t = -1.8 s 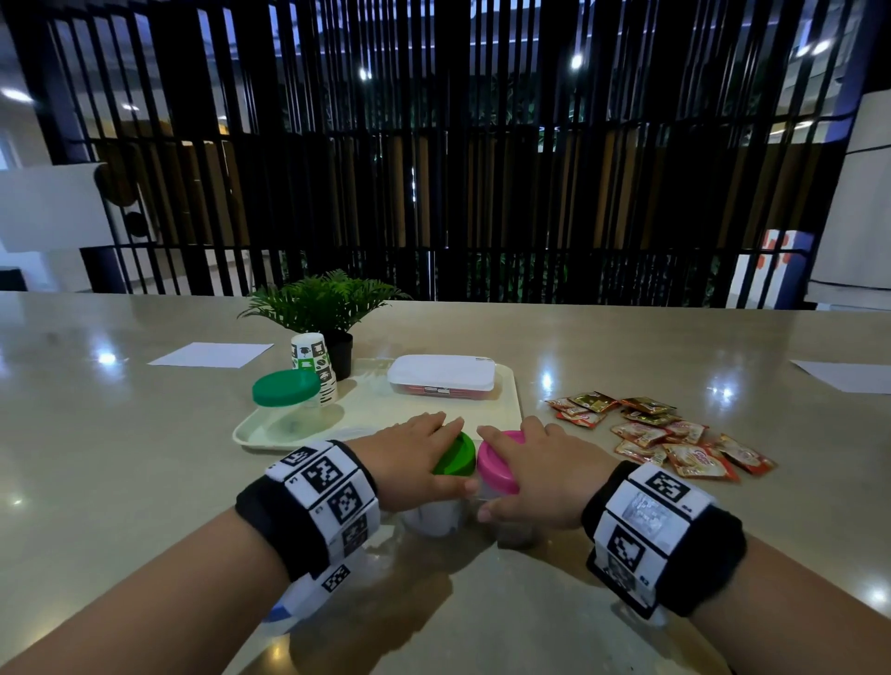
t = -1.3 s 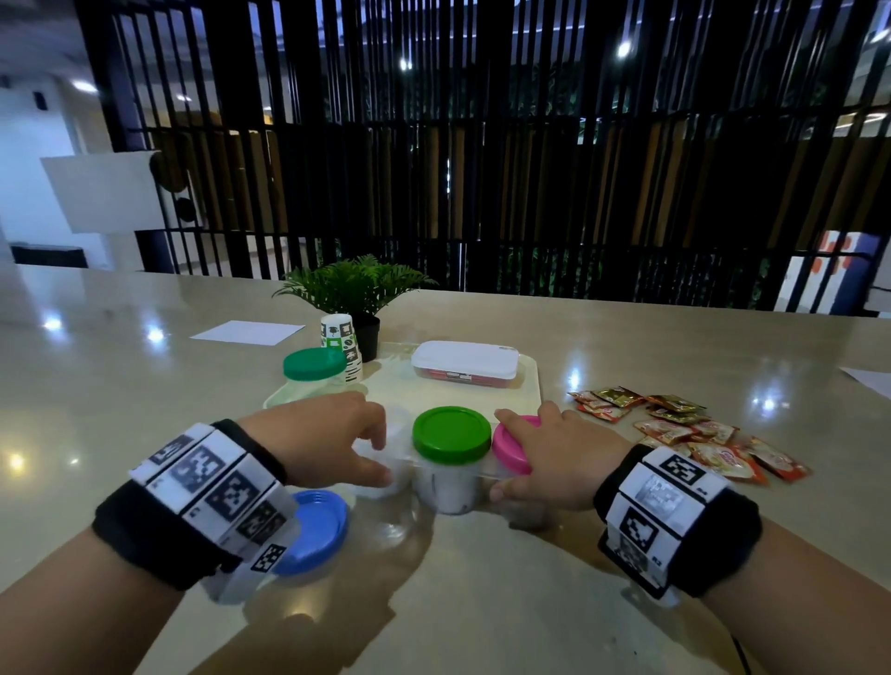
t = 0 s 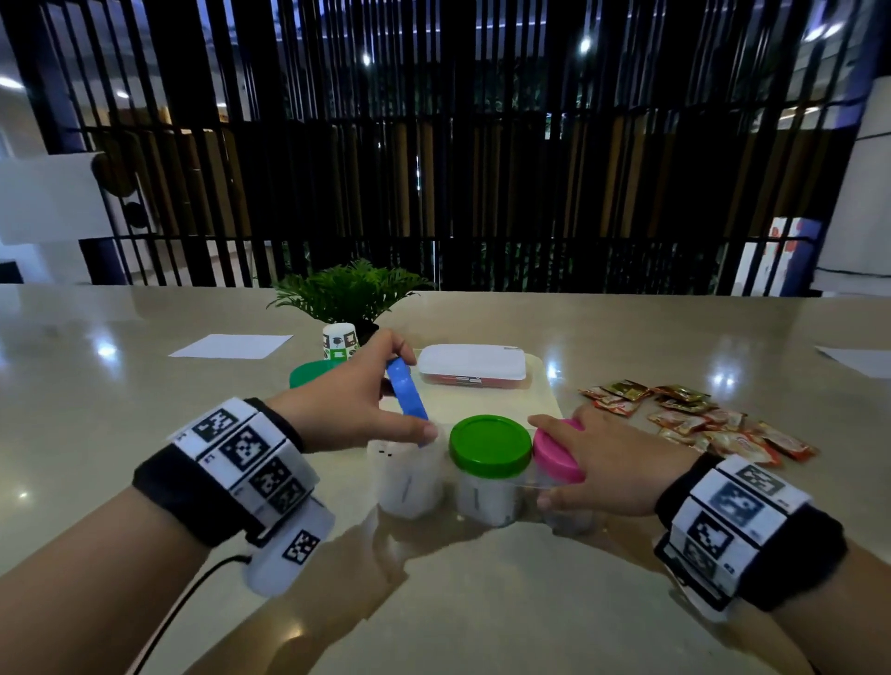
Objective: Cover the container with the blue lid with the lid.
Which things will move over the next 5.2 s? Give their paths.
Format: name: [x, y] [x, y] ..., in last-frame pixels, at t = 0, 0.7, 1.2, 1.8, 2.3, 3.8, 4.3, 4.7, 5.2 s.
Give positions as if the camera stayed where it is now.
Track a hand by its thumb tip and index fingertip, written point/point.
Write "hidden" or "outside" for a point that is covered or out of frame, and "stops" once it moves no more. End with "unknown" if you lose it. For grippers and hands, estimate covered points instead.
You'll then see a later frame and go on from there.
blue screw lid: [406, 391] [408, 431] [406, 433] [406, 437] [406, 436] [426, 445] [430, 447] [426, 441] [410, 351]
set of three jars in a clear caddy: [489, 482] [489, 482] [489, 482] [489, 482] [489, 482] [486, 483] [491, 484] [492, 485] [470, 388]
left hand: [442, 437]/[416, 370] [429, 466]/[431, 397] [446, 457]/[417, 412] [421, 470]/[444, 413] [429, 467]/[449, 395] [448, 509]/[458, 414] [442, 494]/[456, 414] [423, 494]/[452, 421] [413, 396]/[429, 348]
right hand: [532, 503]/[527, 411] [532, 502]/[525, 411] [534, 502]/[526, 410] [535, 503]/[525, 410] [533, 504]/[526, 410] [533, 503]/[525, 413] [537, 504]/[527, 413] [558, 501]/[526, 425] [529, 391]/[511, 341]

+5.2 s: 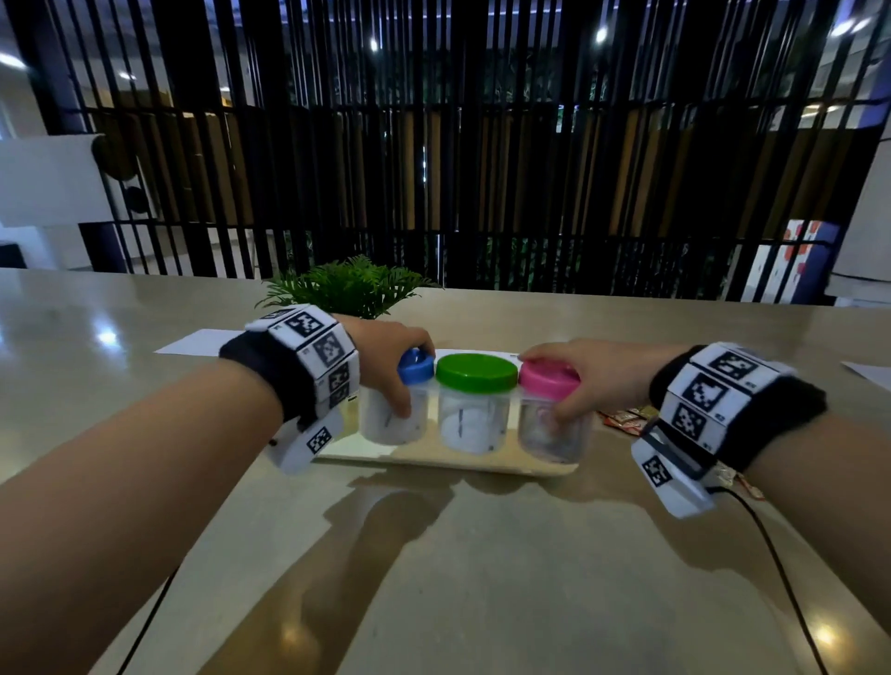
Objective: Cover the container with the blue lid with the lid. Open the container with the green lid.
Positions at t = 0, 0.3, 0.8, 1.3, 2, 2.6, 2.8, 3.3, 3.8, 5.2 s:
blue screw lid: [406, 366] [416, 363] [417, 382] [418, 382] [402, 379] stops
dark green screw lid: [309, 384] [309, 384] [309, 384] [309, 384] [321, 380] [319, 374] [322, 348] [522, 409] [625, 516] [578, 499]
clear plastic jar: hidden hidden hidden hidden [318, 417] [319, 411] [330, 386] [540, 470] [637, 531] [602, 510]
left hand: [409, 415]/[428, 359] [413, 409]/[430, 355] [413, 423]/[427, 367] [414, 420]/[428, 350] [345, 417]/[321, 356] [344, 408]/[311, 357] [353, 381]/[316, 322] [530, 477]/[558, 348] [592, 603]/[648, 442] [552, 575]/[600, 426]
right hand: [540, 415]/[519, 356] [523, 412]/[514, 345] [521, 427]/[511, 364] [518, 425]/[510, 361] [549, 418]/[530, 360] [551, 418]/[533, 367] [549, 423]/[534, 370] [581, 470]/[516, 370] [611, 576]/[541, 479] [576, 577]/[534, 447]

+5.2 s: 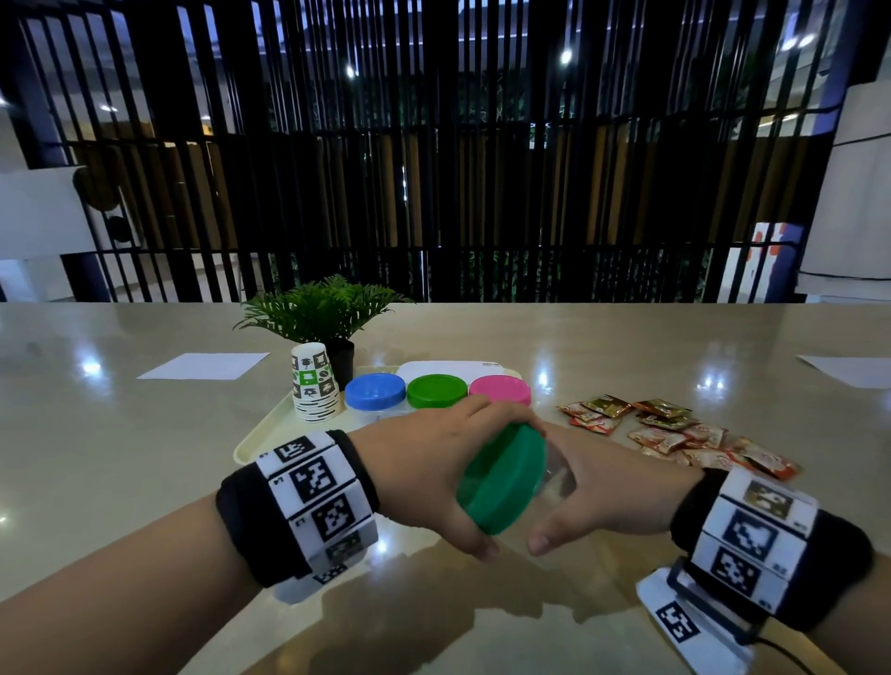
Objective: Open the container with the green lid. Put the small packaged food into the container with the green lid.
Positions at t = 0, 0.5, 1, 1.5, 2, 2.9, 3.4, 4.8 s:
dark green screw lid: [501, 477] [506, 490] [513, 473] [526, 476] [482, 474] [438, 547] [431, 550] [445, 567]
clear plastic jar: [540, 493] [548, 500] [552, 490] [564, 494] [558, 484] [543, 532] [533, 543] [545, 540]
left hand: [499, 555]/[541, 419] [478, 548]/[558, 428] [491, 558]/[562, 398] [532, 548]/[543, 419] [511, 523]/[505, 424] [424, 595]/[455, 481] [412, 605]/[443, 503] [534, 570]/[541, 475]
right hand: [515, 553]/[483, 441] [530, 543]/[484, 449] [539, 546]/[504, 441] [542, 562]/[511, 432] [561, 547]/[537, 429] [545, 568]/[512, 450] [548, 596]/[516, 476] [565, 577]/[528, 480]

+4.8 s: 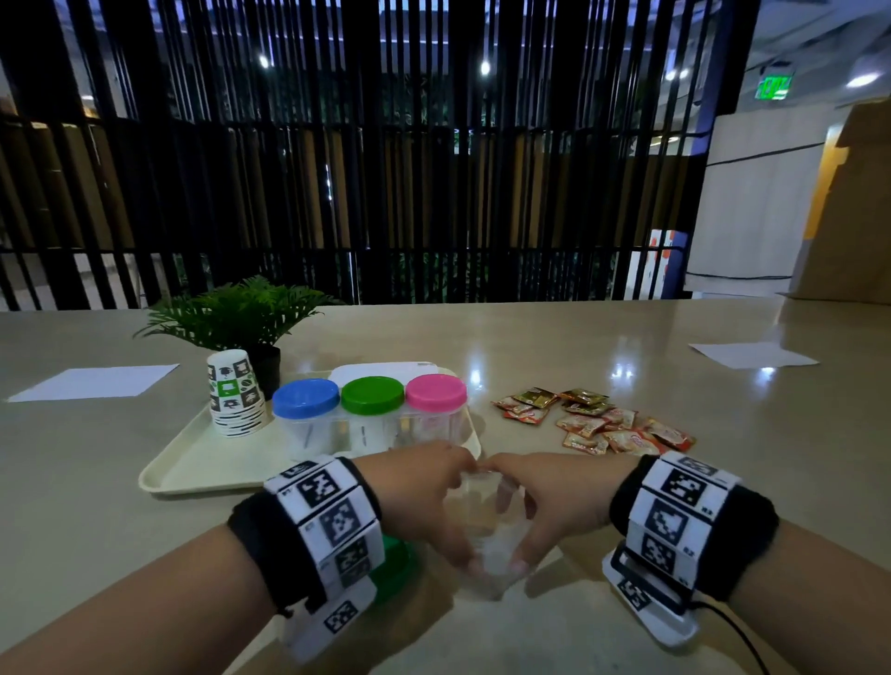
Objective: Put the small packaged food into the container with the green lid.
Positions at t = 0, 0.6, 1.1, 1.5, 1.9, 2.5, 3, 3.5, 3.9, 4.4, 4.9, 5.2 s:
clear plastic jar: [487, 532] [483, 538] [482, 537] [484, 537] [482, 540] [489, 544] [491, 553] [485, 541] [476, 535] [479, 527] stops
red and cream sachet: [581, 425] [581, 425] [580, 446] [581, 452] [580, 447] [487, 487] [474, 528] [490, 549] [484, 551] [486, 544] stops
red and cream sachet: [585, 444] [585, 444] [585, 444] [585, 444] [585, 444] [585, 444] [585, 444] [585, 444] [585, 444] [585, 444] [594, 471] [590, 471]
left hand: [478, 562]/[481, 468] [479, 566]/[483, 467] [477, 565]/[483, 467] [479, 566]/[483, 467] [481, 568]/[485, 469] [477, 567]/[494, 486] [477, 566]/[485, 472] [488, 550]/[491, 503] [472, 563]/[474, 545] [469, 546]/[480, 536] stops
right hand: [507, 565]/[468, 475] [587, 427]/[577, 422] [588, 465]/[585, 463] [581, 452]/[578, 427] [582, 471]/[579, 430] [482, 486]/[468, 483] [469, 525]/[477, 541] [481, 542]/[485, 549] [486, 544]/[472, 554] [522, 404]/[521, 415] [604, 496]/[589, 445] [599, 500]/[596, 460]

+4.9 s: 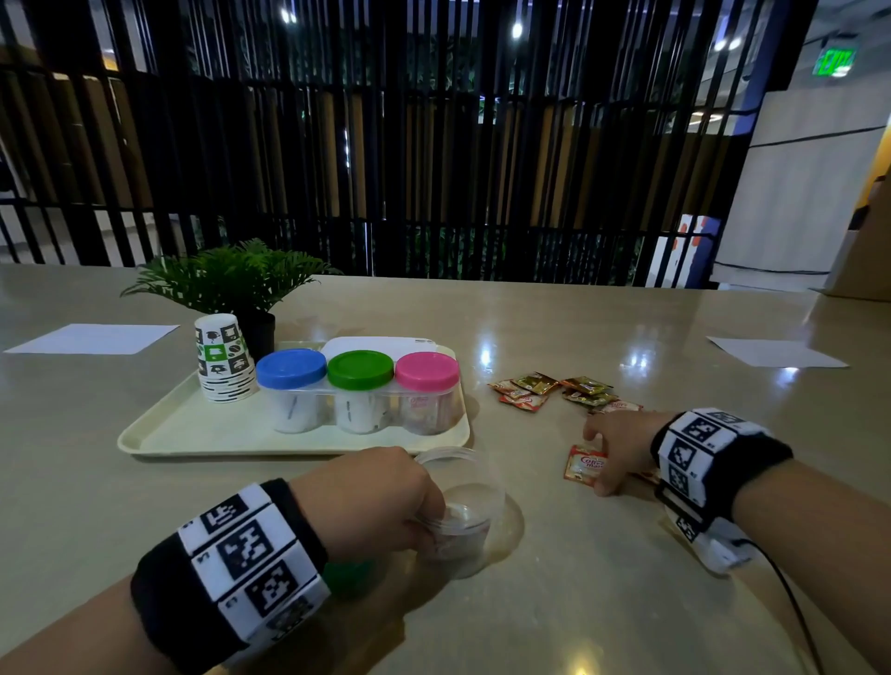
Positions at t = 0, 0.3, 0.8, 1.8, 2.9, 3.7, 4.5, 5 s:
red and cream sachet: [586, 466] [582, 465] [530, 398] [452, 505] [455, 534] [458, 534] hidden hidden
red and cream sachet: [642, 461] [642, 461] [642, 461] [642, 461] [642, 461] [631, 463] [463, 468] [456, 514]
right hand: [595, 493]/[586, 437] [589, 496]/[592, 454] [531, 392]/[533, 397] [452, 513]/[476, 525] [520, 395]/[519, 410] [628, 481]/[626, 452] [465, 452]/[450, 448] [454, 499]/[456, 517]

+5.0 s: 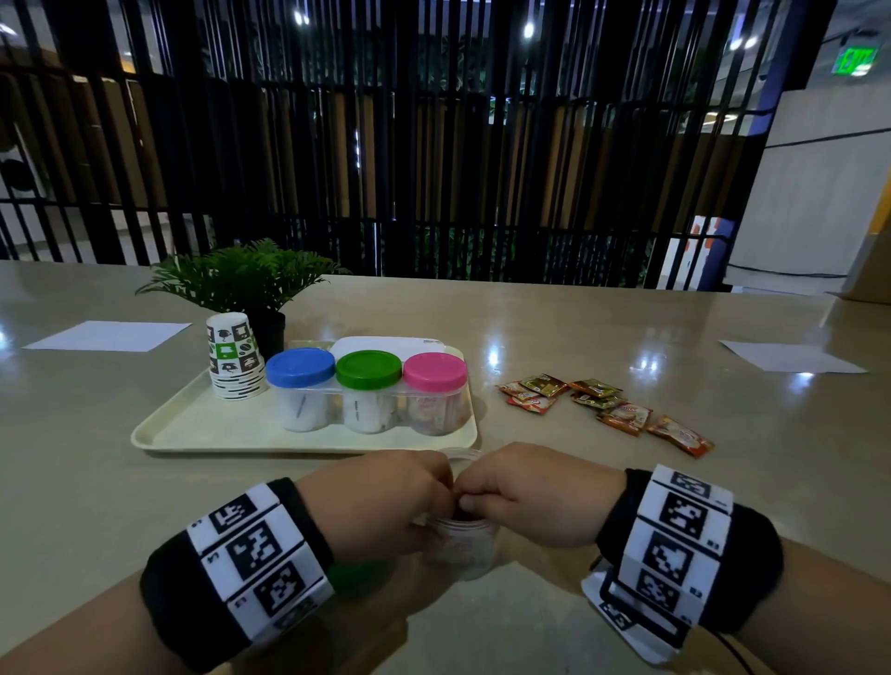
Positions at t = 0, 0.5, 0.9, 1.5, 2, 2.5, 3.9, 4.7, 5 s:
red and orange sachet: [679, 436] [679, 436] [679, 436] [679, 436] [639, 441] [602, 459] [447, 460] [448, 513] [448, 510]
left hand: [443, 539]/[467, 522] [450, 538]/[468, 482] [446, 539]/[463, 522] [450, 542]/[450, 526] [449, 545]/[450, 529] [449, 544]/[450, 528] [443, 542]/[452, 525] [445, 543]/[467, 507] [445, 540]/[459, 481]
right hand: [461, 500]/[462, 518] [471, 551]/[464, 536] [468, 550]/[449, 520] [639, 414]/[641, 399] [626, 461]/[627, 424] [609, 506]/[580, 444] [487, 441]/[462, 433] [470, 495]/[454, 508] [462, 501]/[468, 512]

